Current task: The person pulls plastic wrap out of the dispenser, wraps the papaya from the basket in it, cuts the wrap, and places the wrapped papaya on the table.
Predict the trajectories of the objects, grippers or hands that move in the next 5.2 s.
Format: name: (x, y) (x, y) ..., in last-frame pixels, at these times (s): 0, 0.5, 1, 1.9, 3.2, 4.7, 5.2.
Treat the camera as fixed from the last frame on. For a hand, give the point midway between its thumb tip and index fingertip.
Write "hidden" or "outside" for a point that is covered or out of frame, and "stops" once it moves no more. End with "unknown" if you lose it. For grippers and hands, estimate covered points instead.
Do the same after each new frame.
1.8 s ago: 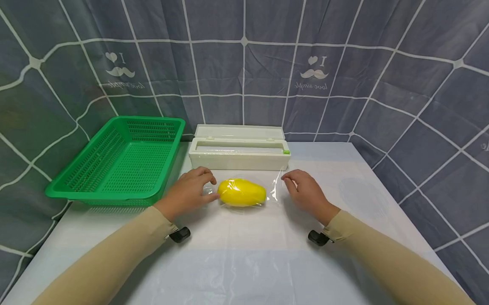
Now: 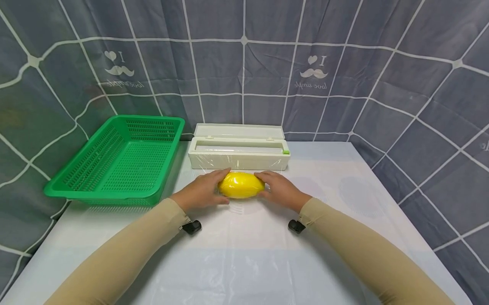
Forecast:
yellow papaya: (241, 185) (241, 182) (238, 180) (240, 171) stops
left hand: (227, 185) (226, 183) (226, 179) (228, 172) stops
right hand: (253, 185) (255, 180) (245, 182) (247, 173) (250, 171) stops

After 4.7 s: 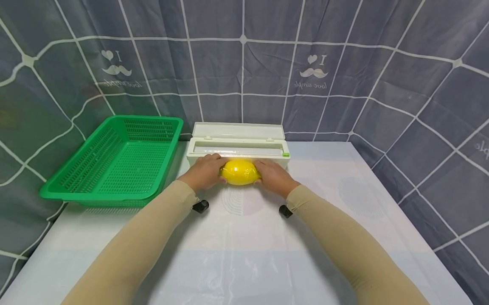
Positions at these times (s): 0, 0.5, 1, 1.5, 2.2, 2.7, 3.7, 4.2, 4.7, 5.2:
left hand: (226, 172) (225, 172) (228, 172) (226, 173) (224, 170) (223, 170) (219, 159) (218, 155) (220, 152) (224, 151)
right hand: (251, 174) (251, 174) (250, 172) (252, 172) (254, 173) (254, 173) (259, 168) (268, 158) (280, 152) (280, 151)

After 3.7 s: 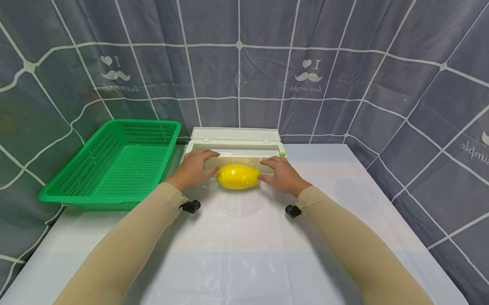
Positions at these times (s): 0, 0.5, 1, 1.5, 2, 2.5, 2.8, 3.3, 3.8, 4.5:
clear plastic wrap sheet: (238, 171) (267, 178) stops
left hand: (217, 161) (216, 157) (217, 155) (222, 154) (232, 153) (253, 151) (268, 151) (279, 153) stops
right hand: (256, 170) (264, 160) (276, 154) stops

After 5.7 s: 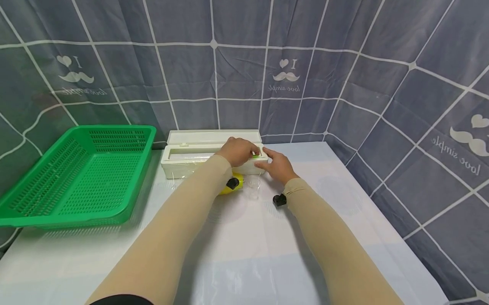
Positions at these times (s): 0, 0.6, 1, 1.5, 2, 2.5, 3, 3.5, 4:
green slide cutter of the dispenser: (256, 157) (243, 156) (235, 156) (224, 156) (213, 157) (191, 158) (175, 159) (170, 159) hidden
left hand: (252, 155) (240, 156) (232, 155) (220, 156) (208, 156) (188, 157) (171, 157) (164, 156) (170, 159)

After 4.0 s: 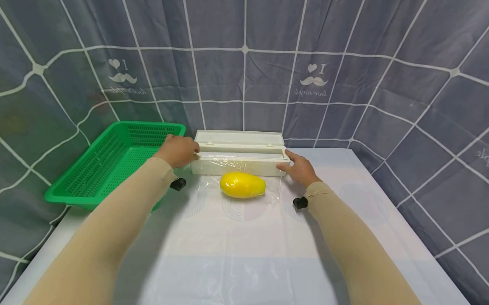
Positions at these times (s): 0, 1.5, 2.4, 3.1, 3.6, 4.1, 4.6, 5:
yellow papaya: (242, 185) (242, 185) (242, 185) (242, 185) (242, 185) (242, 185) (240, 203) (243, 203)
clear plastic wrap sheet: (241, 178) (241, 177) (240, 180) (241, 188) (240, 192) (241, 197) (241, 202) (241, 204)
left hand: (197, 156) (199, 161) (195, 168) (191, 178) (189, 189) (190, 203) (188, 212) (199, 216)
right hand: (280, 157) (276, 162) (276, 168) (277, 178) (279, 188) (279, 200) (280, 209) (278, 215)

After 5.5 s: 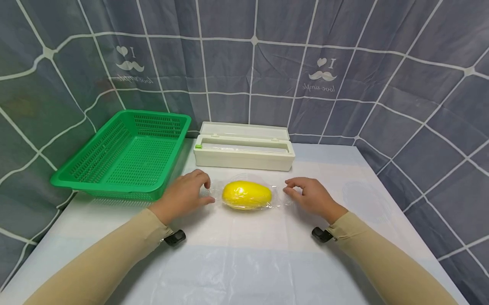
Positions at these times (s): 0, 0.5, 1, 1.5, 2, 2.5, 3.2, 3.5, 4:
left hand: (210, 195) (235, 191) (234, 187) (236, 186) (239, 187) (240, 187) (234, 184) (233, 190) (230, 187)
right hand: (282, 190) (254, 194) (252, 191) (248, 188) (252, 188) (253, 188) (259, 188) (254, 183) (251, 181)

